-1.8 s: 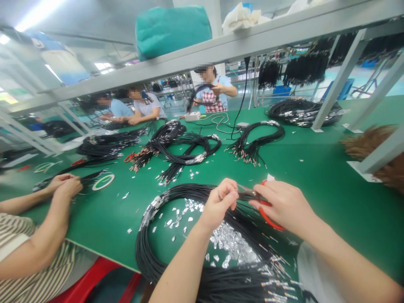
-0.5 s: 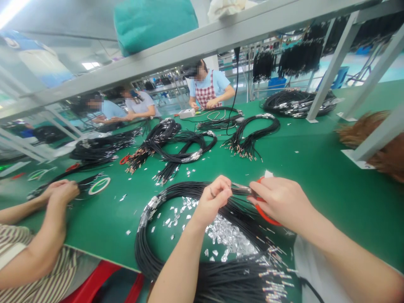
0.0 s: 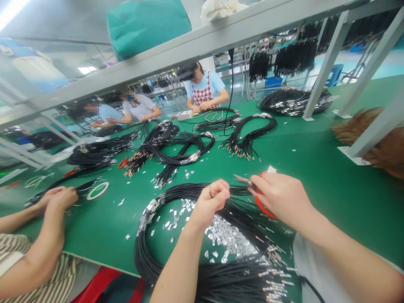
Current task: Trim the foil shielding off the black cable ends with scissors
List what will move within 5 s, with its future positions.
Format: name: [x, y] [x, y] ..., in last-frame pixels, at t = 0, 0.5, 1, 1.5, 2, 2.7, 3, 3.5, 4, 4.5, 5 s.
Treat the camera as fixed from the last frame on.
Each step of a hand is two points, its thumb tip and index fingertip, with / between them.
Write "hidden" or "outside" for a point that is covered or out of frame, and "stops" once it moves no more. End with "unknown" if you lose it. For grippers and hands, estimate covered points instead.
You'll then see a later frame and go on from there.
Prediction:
red-handled scissors: [258, 192] [249, 206] [251, 214] [247, 216] [255, 191] [254, 188] [249, 192] [249, 193] [250, 193] [254, 186] [274, 161]
small bunch of black cables: [222, 191] [233, 200] [234, 205] [232, 204] [231, 192] [223, 189] [224, 190] [223, 190] [224, 190] [231, 192] [219, 183]
left hand: [231, 191]/[226, 200] [242, 206]/[242, 205] [246, 212]/[243, 217] [245, 209]/[240, 206] [237, 189]/[235, 189] [232, 185]/[232, 185] [233, 186]/[231, 187] [232, 187]/[231, 188] [232, 187]/[231, 187] [242, 192]/[241, 189] [222, 177]/[231, 177]
right hand: [253, 185]/[258, 189] [248, 200]/[232, 200] [251, 206]/[236, 215] [246, 207]/[238, 216] [241, 190]/[243, 183] [242, 187]/[246, 185] [241, 188]/[250, 188] [248, 186]/[252, 190] [249, 186]/[253, 191] [239, 186]/[244, 181] [270, 162]/[267, 157]

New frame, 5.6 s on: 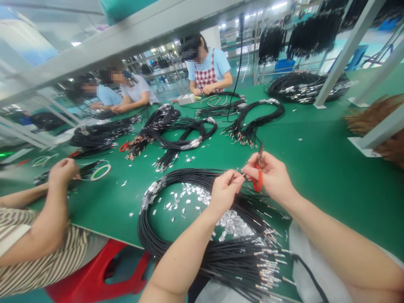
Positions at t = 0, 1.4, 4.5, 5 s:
red-handled scissors: [259, 171] [253, 181] hidden hidden
small bunch of black cables: [237, 175] [223, 173] hidden [234, 180]
left hand: [244, 176]/[241, 184] [232, 167]/[229, 171] unknown
right hand: [244, 168]/[251, 163] [238, 180]/[244, 175] unknown

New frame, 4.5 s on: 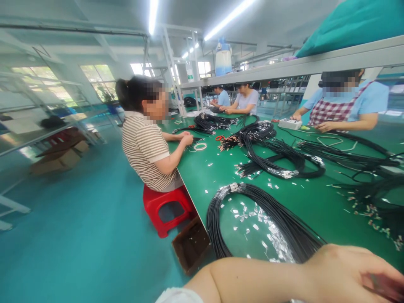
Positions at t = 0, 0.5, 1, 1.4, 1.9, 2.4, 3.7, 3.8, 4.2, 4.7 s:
small bunch of black cables: hidden [368, 284] [376, 286] [365, 274] [354, 261] [351, 258] [359, 267] [358, 266] [356, 266] [352, 265]

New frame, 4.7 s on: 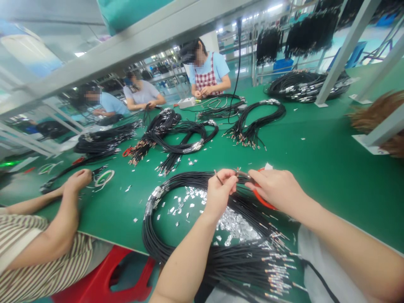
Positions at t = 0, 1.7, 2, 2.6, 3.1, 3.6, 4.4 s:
red-handled scissors: [257, 185] [282, 158] [272, 172] [268, 177] [265, 176] [263, 181] [259, 186]
small bunch of black cables: [229, 179] [234, 176] [250, 181] [245, 180] [246, 181] [244, 182] [232, 175]
left hand: [237, 176]/[237, 177] [242, 177]/[239, 181] [259, 187]/[253, 188] [248, 181]/[248, 189] [251, 183]/[248, 186] [247, 180]/[248, 188] [236, 173]/[237, 177]
right hand: [250, 183]/[256, 181] [270, 156]/[270, 151] [253, 171]/[257, 164] [251, 173]/[256, 171] [248, 174]/[255, 169] [249, 175]/[254, 174] [243, 186]/[250, 181]

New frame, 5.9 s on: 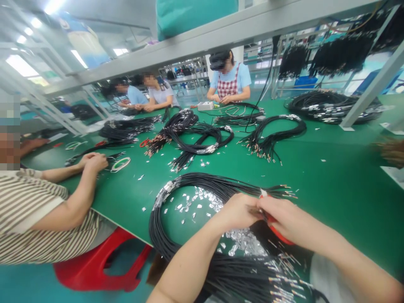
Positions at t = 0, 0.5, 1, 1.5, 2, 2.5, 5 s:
red-handled scissors: [268, 216] [278, 206] [272, 205] [269, 206] [274, 200] [274, 215] hidden
small bunch of black cables: [255, 205] [244, 179] [254, 186] [260, 191] [257, 190] [248, 185] [270, 176]
left hand: [260, 215]/[264, 219] [246, 182]/[245, 184] [255, 190]/[252, 188] [258, 187]/[257, 182] [255, 185]/[258, 192] [245, 179]/[247, 186] [266, 181]/[261, 180]
right hand: [273, 213]/[265, 217] [269, 213]/[269, 202] [254, 198]/[261, 193] [251, 199]/[259, 198] [255, 195]/[265, 190] [252, 207]/[266, 220] unknown

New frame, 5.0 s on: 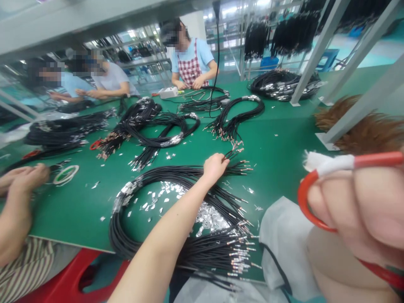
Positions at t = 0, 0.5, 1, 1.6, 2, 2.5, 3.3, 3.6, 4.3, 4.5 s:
red-handled scissors: hidden [319, 171] [271, 157] [245, 152] [227, 154] [228, 160] [221, 163] [221, 164] [220, 163] [223, 163]
small bunch of black cables: [226, 157] [228, 169] [228, 169] hidden hidden hidden hidden hidden hidden hidden
small bunch of black cables: hidden [226, 200] [234, 201] [213, 162] [208, 160] [209, 165] [206, 165] [205, 166] [202, 164] [208, 166]
left hand: [228, 162]/[225, 162] [231, 207]/[233, 196] [234, 200]/[236, 197] [214, 166]/[216, 169] [212, 163]/[212, 168] [212, 167]/[212, 173] [216, 166]/[208, 172] [213, 165]/[211, 170] [211, 162]/[210, 169] [215, 165]/[213, 170]

